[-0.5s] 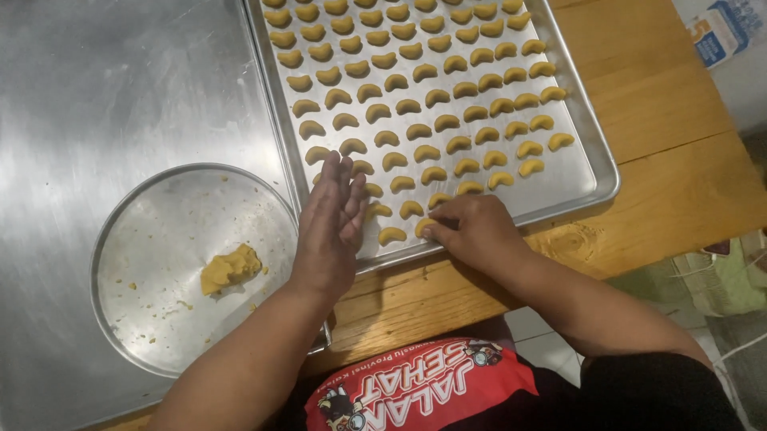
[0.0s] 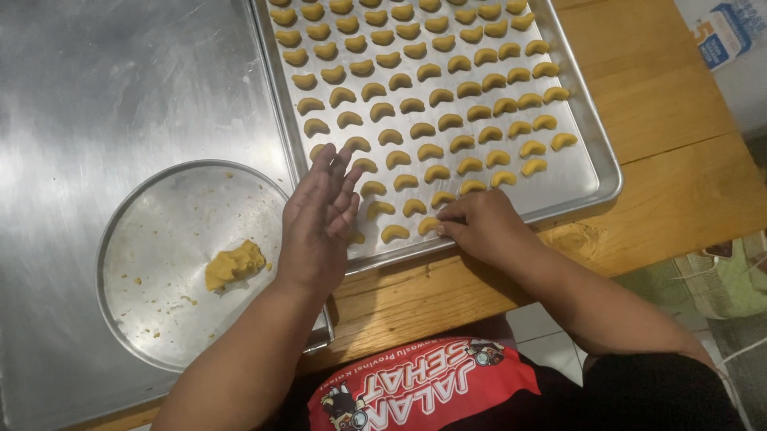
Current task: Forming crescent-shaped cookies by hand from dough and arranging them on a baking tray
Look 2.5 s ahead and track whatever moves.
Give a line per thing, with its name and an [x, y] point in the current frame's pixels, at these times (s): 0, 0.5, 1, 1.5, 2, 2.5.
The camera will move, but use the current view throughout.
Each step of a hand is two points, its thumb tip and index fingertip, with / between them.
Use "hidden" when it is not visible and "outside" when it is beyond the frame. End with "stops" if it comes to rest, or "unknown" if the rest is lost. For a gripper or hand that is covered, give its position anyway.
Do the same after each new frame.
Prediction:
crescent-shaped dough cookie: [428, 225] [413, 235] [394, 248] [394, 248] [394, 248] hidden
small piece of yellow dough: hidden hidden hidden [258, 244] [199, 271] [189, 262]
left hand: [323, 175]/[328, 146] [152, 201]/[179, 165] [141, 220]/[173, 193] [163, 221]/[199, 199] [155, 222]/[233, 198] [90, 239]/[189, 190]
right hand: [440, 225]/[438, 215] [387, 244]/[378, 226] [256, 267]/[244, 258] [260, 243]/[257, 235] [207, 279]/[191, 266] [265, 241]/[244, 216]

